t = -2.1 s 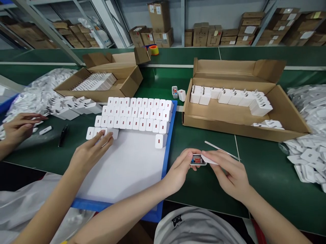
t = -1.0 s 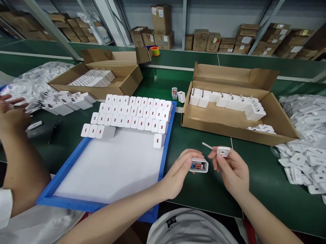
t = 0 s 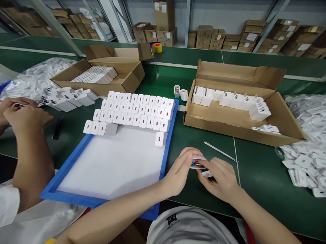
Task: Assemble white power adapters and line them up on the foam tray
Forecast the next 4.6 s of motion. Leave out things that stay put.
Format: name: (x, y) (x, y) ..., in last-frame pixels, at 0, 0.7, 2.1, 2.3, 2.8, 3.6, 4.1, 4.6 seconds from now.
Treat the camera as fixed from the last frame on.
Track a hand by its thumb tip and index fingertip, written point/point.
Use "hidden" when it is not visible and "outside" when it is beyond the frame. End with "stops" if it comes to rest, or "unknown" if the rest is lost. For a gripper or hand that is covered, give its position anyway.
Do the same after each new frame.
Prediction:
white power adapter body: (198, 162) (197, 162) (195, 162) (196, 161) (196, 160) (201, 158) (134, 141) (154, 139)
white slotted adapter cap: (207, 174) (214, 165) (196, 162) (197, 161) (196, 160) (201, 162) hidden hidden
left hand: (191, 153)/(203, 158) (189, 150)/(201, 157) (188, 150)/(200, 156) (188, 151)/(201, 156) (191, 154)/(201, 156) (197, 158)/(200, 152) (137, 142)/(138, 138) (154, 138)/(153, 143)
right hand: (201, 168)/(198, 164) (209, 162)/(205, 160) (202, 168)/(195, 164) (204, 170)/(194, 164) (203, 159)/(199, 152) (207, 158)/(205, 151) (215, 156)/(207, 146) (214, 157)/(206, 148)

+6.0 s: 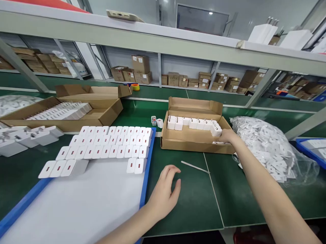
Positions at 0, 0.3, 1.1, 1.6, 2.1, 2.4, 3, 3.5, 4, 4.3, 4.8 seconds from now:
white power adapter body: (217, 133) (193, 161) (181, 193) (181, 186) (177, 183) (177, 184) (179, 184) (177, 183) stops
white slotted adapter cap: hidden hidden hidden (197, 161) (188, 177) (189, 173) (191, 167) (177, 183) stops
left hand: (179, 178)/(182, 174) (182, 184)/(181, 168) (192, 201)/(192, 185) (186, 193)/(189, 177) (180, 187)/(186, 176) (182, 189)/(187, 179) (184, 189)/(186, 177) (181, 189)/(186, 178) (178, 179)/(184, 177) (175, 176)/(182, 175) (175, 180)/(182, 176)
right hand: (215, 127)/(217, 126) (202, 154)/(199, 154) (245, 159)/(250, 160) (199, 167)/(190, 158) (182, 186)/(175, 180) (182, 187)/(174, 182) (193, 175)/(185, 160) (184, 190)/(175, 186) (184, 190)/(182, 175) (183, 180)/(180, 173) (181, 182)/(178, 175)

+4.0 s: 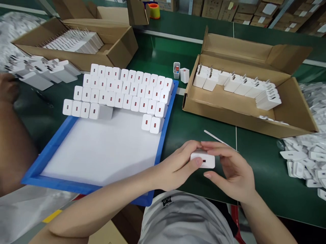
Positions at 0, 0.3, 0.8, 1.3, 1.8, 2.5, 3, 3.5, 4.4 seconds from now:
white power adapter body: (203, 159) (201, 158) (201, 159) (203, 155) (199, 160) (137, 121) stops
left hand: (203, 158)/(209, 154) (199, 153)/(207, 152) (197, 158)/(207, 154) (200, 148)/(200, 152) (201, 158)/(199, 158) (136, 119)/(139, 125) (138, 124)/(139, 128) (117, 127)/(125, 127) (209, 154)/(208, 135)
right hand: (206, 170)/(209, 156) (207, 158)/(203, 148) (205, 161)/(202, 152) (208, 155)/(206, 150) (204, 158)/(200, 153) (207, 166)/(198, 158) (220, 137)/(213, 134) (205, 88)/(208, 83) (219, 155)/(212, 151)

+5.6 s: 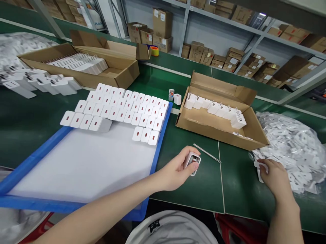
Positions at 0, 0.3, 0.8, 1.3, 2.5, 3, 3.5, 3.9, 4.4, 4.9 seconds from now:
white power adapter body: (193, 163) (191, 159) (189, 158) (192, 162) (195, 156) (193, 157) (194, 156) (192, 158) (195, 156) (200, 160)
white slotted adapter cap: (261, 167) (256, 163) (197, 159) (193, 159) (195, 157) (193, 158) (194, 158) (191, 159) (194, 157) (200, 161)
left hand: (202, 163)/(199, 158) (201, 159)/(197, 154) (189, 145)/(193, 152) (195, 154)/(197, 156) (195, 155)/(194, 151) (189, 151)/(193, 151) (190, 154)/(193, 148) (188, 151)/(193, 153) (194, 151)/(195, 151) (201, 160)/(200, 152)
right hand: (261, 165)/(257, 162) (252, 163)/(250, 152) (202, 157)/(201, 153) (196, 163)/(193, 156) (199, 159)/(196, 152) (197, 158)/(194, 153) (198, 157)/(197, 155) (196, 160)/(196, 156) (201, 158)/(198, 155) (207, 166)/(206, 156)

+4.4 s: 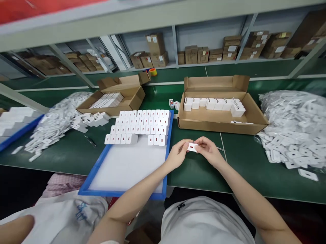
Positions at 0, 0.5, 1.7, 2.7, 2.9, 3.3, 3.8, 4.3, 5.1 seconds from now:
white slotted adapter cap: (192, 148) (196, 150) (193, 151) (193, 152) (193, 151) (193, 150) (192, 148) (191, 150) (191, 155)
left hand: (190, 143)/(194, 144) (196, 149)/(197, 144) (191, 148)/(194, 146) (191, 150)/(192, 147) (192, 148)/(190, 151) (192, 147)/(189, 152) (190, 144)/(190, 150) (196, 154)/(195, 142) (195, 158)/(198, 144)
right hand: (195, 147)/(196, 147) (199, 152)/(201, 146) (196, 147)/(200, 146) (196, 150)/(200, 147) (196, 147)/(199, 148) (194, 146)/(197, 150) (194, 145)/(198, 150) (194, 148)/(199, 147) (194, 156)/(200, 153)

